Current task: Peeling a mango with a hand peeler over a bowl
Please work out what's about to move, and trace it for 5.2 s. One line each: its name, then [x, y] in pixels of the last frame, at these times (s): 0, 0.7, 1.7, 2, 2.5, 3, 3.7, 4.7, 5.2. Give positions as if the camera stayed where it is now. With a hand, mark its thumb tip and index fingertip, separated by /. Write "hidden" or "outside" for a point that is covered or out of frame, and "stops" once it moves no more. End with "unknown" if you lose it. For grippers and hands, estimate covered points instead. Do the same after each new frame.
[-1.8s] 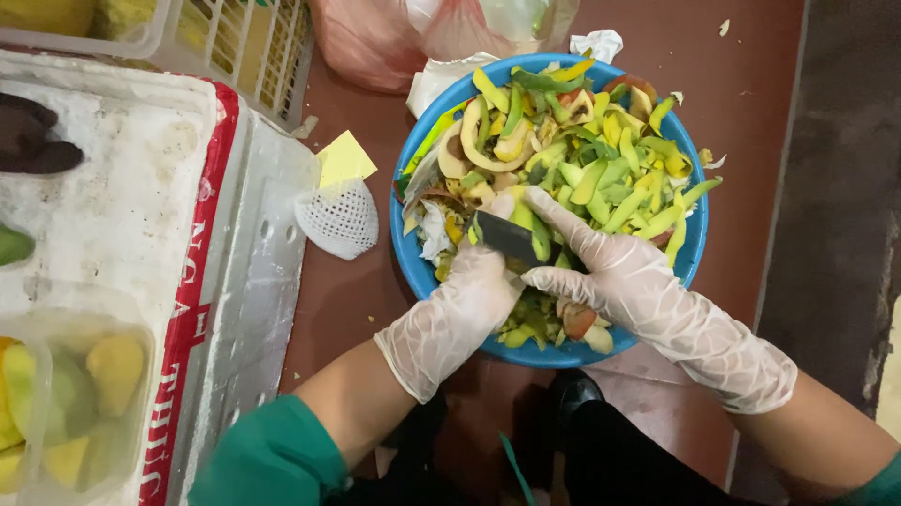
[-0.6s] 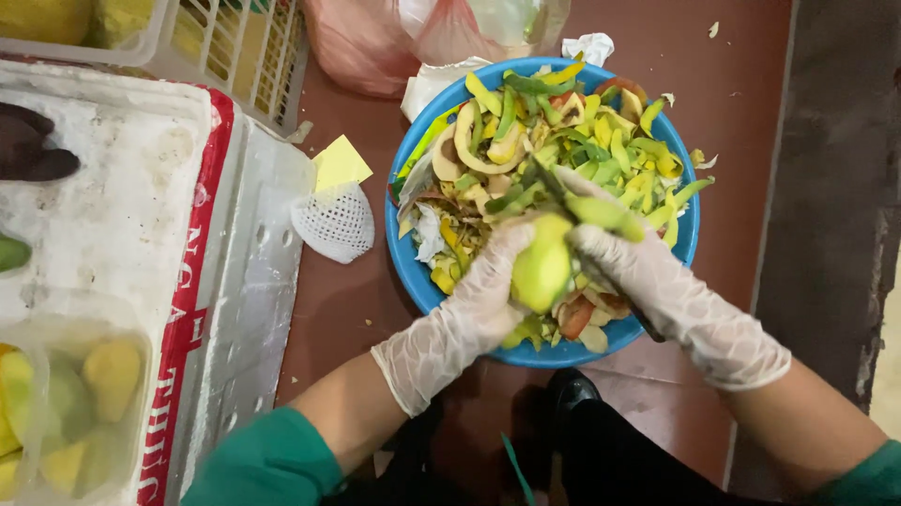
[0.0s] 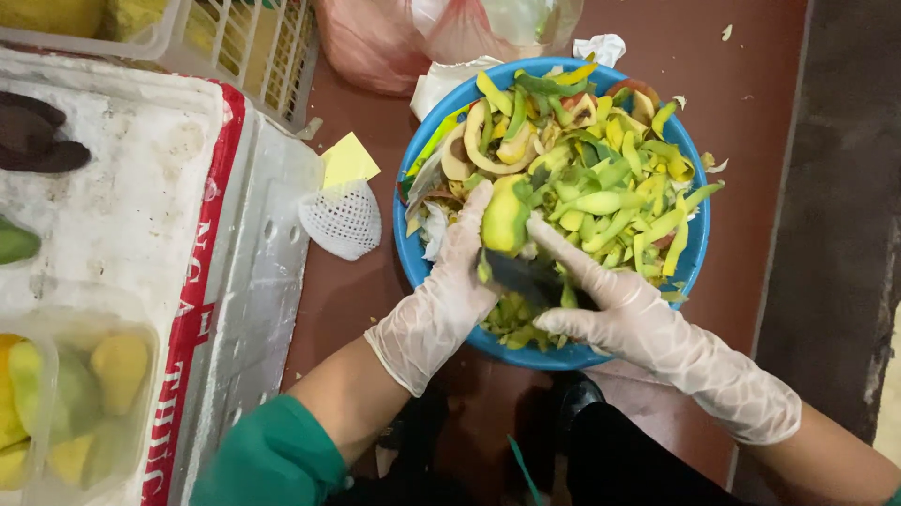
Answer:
pale yellow-green mango: [507, 215] [518, 227] [533, 241] [538, 258] [544, 255] [517, 226] [534, 253] [547, 267] [553, 283]
black-bladed peeling knife: [532, 282] [521, 256] [549, 253] [554, 233] [611, 209] [546, 281] [542, 253] [560, 232] [631, 273]
left hand: [490, 181]/[516, 193] [554, 228]/[536, 205] [523, 207]/[542, 191] [531, 223]/[541, 219] [541, 215]/[557, 228] [504, 196]/[527, 197] [548, 283]/[531, 241] [541, 230]/[550, 238] [563, 246]/[580, 263]
right hand: [535, 323]/[537, 216] [532, 298]/[540, 206] [575, 287]/[564, 195] [579, 274]/[565, 196] [608, 223]/[588, 188] [561, 324]/[568, 224] [553, 292]/[558, 203] [579, 281]/[570, 195] [604, 259]/[580, 219]

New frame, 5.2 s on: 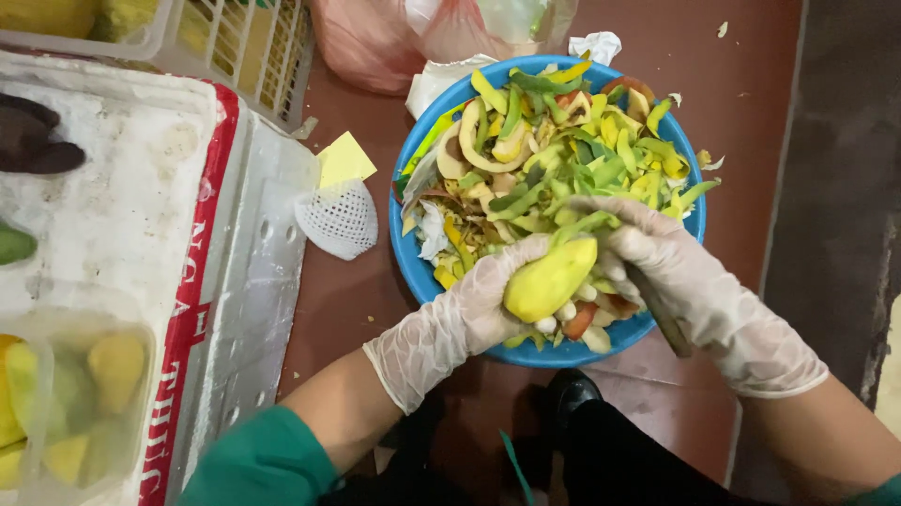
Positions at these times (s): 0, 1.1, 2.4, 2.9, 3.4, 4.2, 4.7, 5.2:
pale yellow-green mango: [550, 278] [75, 421] [32, 379] stops
green mango with deep yellow flesh: [13, 243] [13, 243] hidden hidden outside [538, 161] [584, 197] [575, 205]
black-bladed peeling knife: [626, 267] [570, 211] [564, 206] [568, 197] [601, 216] [677, 195] [625, 216] [607, 224]
left hand: [560, 241]/[577, 258] [52, 429]/[30, 368] unknown
right hand: [600, 253]/[576, 214] [605, 270]/[580, 194] [601, 262]/[586, 174] [620, 263]/[598, 202] [634, 266]/[643, 179] [687, 272]/[707, 165] [648, 272]/[643, 172] [622, 271]/[631, 174]

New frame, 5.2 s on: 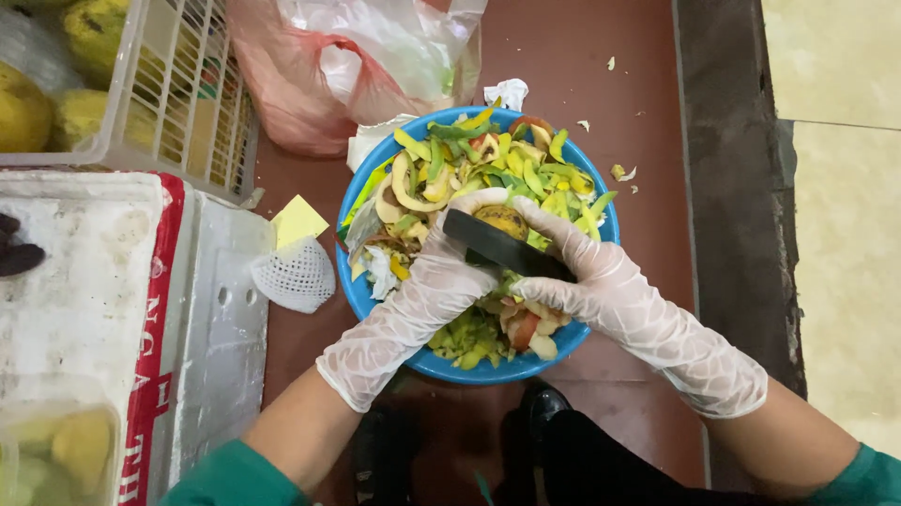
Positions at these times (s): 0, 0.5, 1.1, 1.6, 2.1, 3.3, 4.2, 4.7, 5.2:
green mango with deep yellow flesh: [497, 235] [503, 244] [486, 211] [486, 194] [491, 173] [498, 180] [513, 217] [507, 237] [487, 212]
black-bladed peeling knife: [504, 249] [508, 221] [489, 246] [500, 234] [494, 195] [511, 202] [493, 170] [501, 174] [582, 272]
left hand: [516, 270]/[509, 197] [510, 272]/[510, 202] [511, 177]/[509, 159] [475, 136]/[491, 155] [487, 125]/[519, 137] [476, 138]/[490, 151] [487, 181]/[497, 184] [503, 189]/[505, 180] [459, 183]/[481, 170]
right hand: [522, 288]/[518, 205] [520, 266]/[525, 212] [507, 282]/[509, 196] [517, 266]/[520, 179] [515, 234]/[517, 150] [516, 233]/[527, 152] [495, 215]/[503, 149] [514, 219]/[521, 175] [541, 241]/[534, 185]

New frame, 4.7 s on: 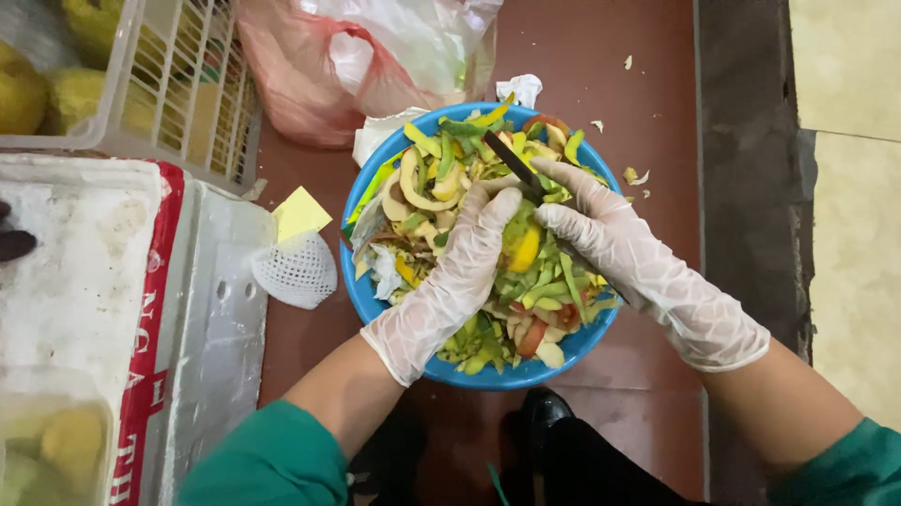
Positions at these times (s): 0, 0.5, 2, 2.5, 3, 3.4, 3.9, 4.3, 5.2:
green mango with deep yellow flesh: [522, 236] [502, 208] [522, 242] [519, 231] [524, 244] [491, 230] [478, 218] [494, 223] [514, 243]
black-bladed peeling knife: [520, 170] [599, 276] [522, 202] [510, 204] [540, 203] [603, 297] [508, 268] [495, 242] [517, 194]
left hand: [521, 186]/[522, 176] [475, 178]/[497, 164] [505, 193]/[511, 193] [501, 187]/[496, 177] [518, 198]/[525, 179] [466, 193]/[487, 191] [452, 183]/[485, 185] [465, 182]/[499, 187] [503, 200]/[508, 195]
right hand: [532, 218]/[539, 172] [559, 242]/[553, 182] [526, 243]/[536, 172] [518, 245]/[532, 177] [541, 219]/[537, 190] [549, 258]/[547, 201] [527, 303]/[531, 214] [510, 276]/[519, 193] [535, 233]/[532, 168]

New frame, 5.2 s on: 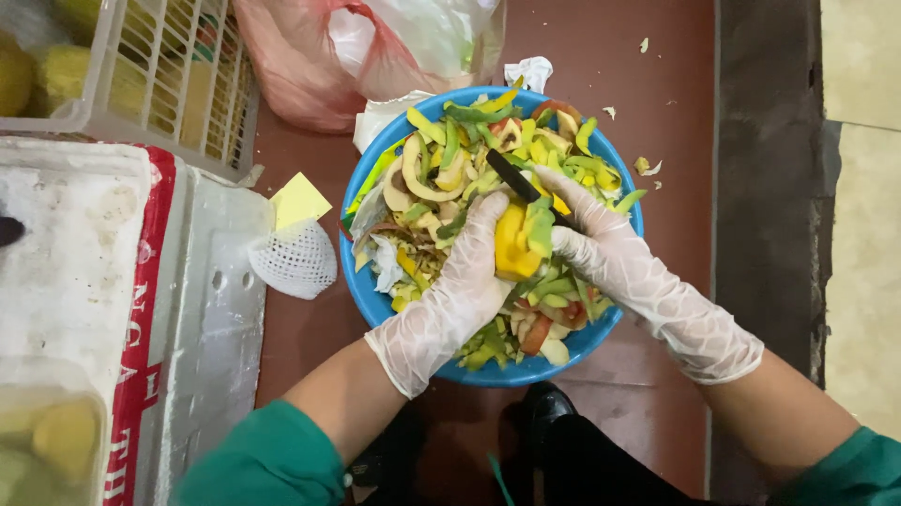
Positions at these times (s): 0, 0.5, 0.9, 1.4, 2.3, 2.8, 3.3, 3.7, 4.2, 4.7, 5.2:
green mango with deep yellow flesh: [518, 238] [492, 228] [477, 206] [484, 204] [504, 201] [510, 217] [510, 217] [490, 198] [505, 207] [507, 216] [514, 228]
black-bladed peeling knife: [522, 187] [566, 213] [517, 264] [510, 235] [527, 218] [538, 207] [568, 190] [517, 258] [508, 237] [527, 242] [521, 226]
left hand: [508, 193]/[513, 187] [475, 183]/[492, 192] [461, 168]/[482, 177] [464, 173]/[493, 186] [494, 151]/[513, 168] [510, 171]/[520, 176] [500, 174]/[518, 181] [475, 158]/[498, 177] [486, 161]/[503, 181] [498, 167]/[510, 188] [516, 186]/[527, 203]
right hand: [541, 230]/[539, 159] [582, 214]/[570, 258] [523, 299]/[537, 200] [522, 276]/[534, 186] [528, 255]/[535, 170] [531, 247]/[548, 158] [587, 214]/[565, 173] [531, 301]/[538, 199] [526, 283]/[536, 184] [539, 271]/[533, 181] [542, 272]/[538, 176]

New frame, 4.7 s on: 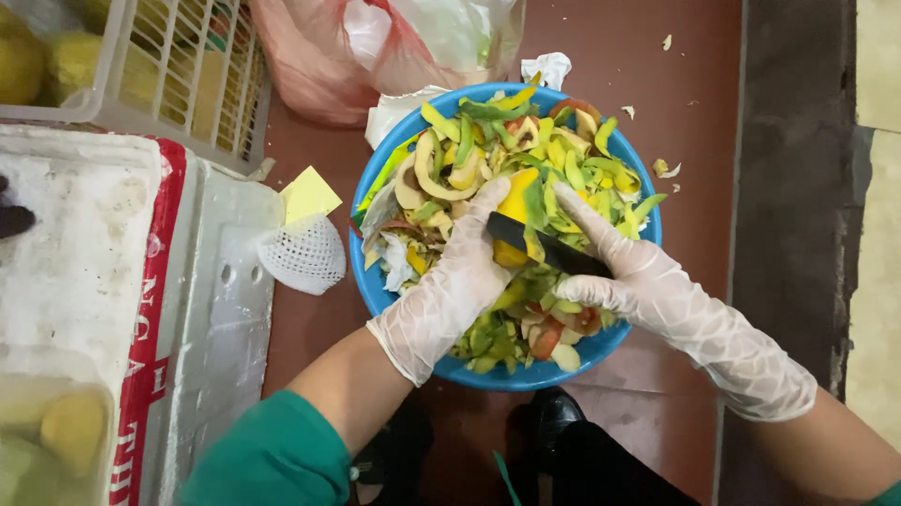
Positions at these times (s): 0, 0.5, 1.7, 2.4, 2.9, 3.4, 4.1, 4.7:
green mango with deep yellow flesh: [520, 218] [526, 230] [530, 234] [506, 201] [515, 206] [524, 200] [534, 201] [542, 233]
black-bladed peeling knife: [541, 246] [534, 229] [584, 194] [534, 265] [521, 242] [540, 249] [541, 234] [536, 222]
left hand: [512, 167]/[523, 189] [530, 187]/[540, 205] [528, 192]/[541, 209] [496, 170]/[517, 183] [506, 172]/[527, 180] [506, 170]/[533, 174] [524, 166]/[553, 159] [526, 193]/[552, 182]
right hand: [552, 277]/[548, 183] [555, 278]/[553, 177] [600, 233]/[584, 184] [550, 306]/[547, 209] [542, 286]/[550, 196] [557, 289]/[562, 199] [563, 272]/[571, 178] [573, 263]/[568, 170]

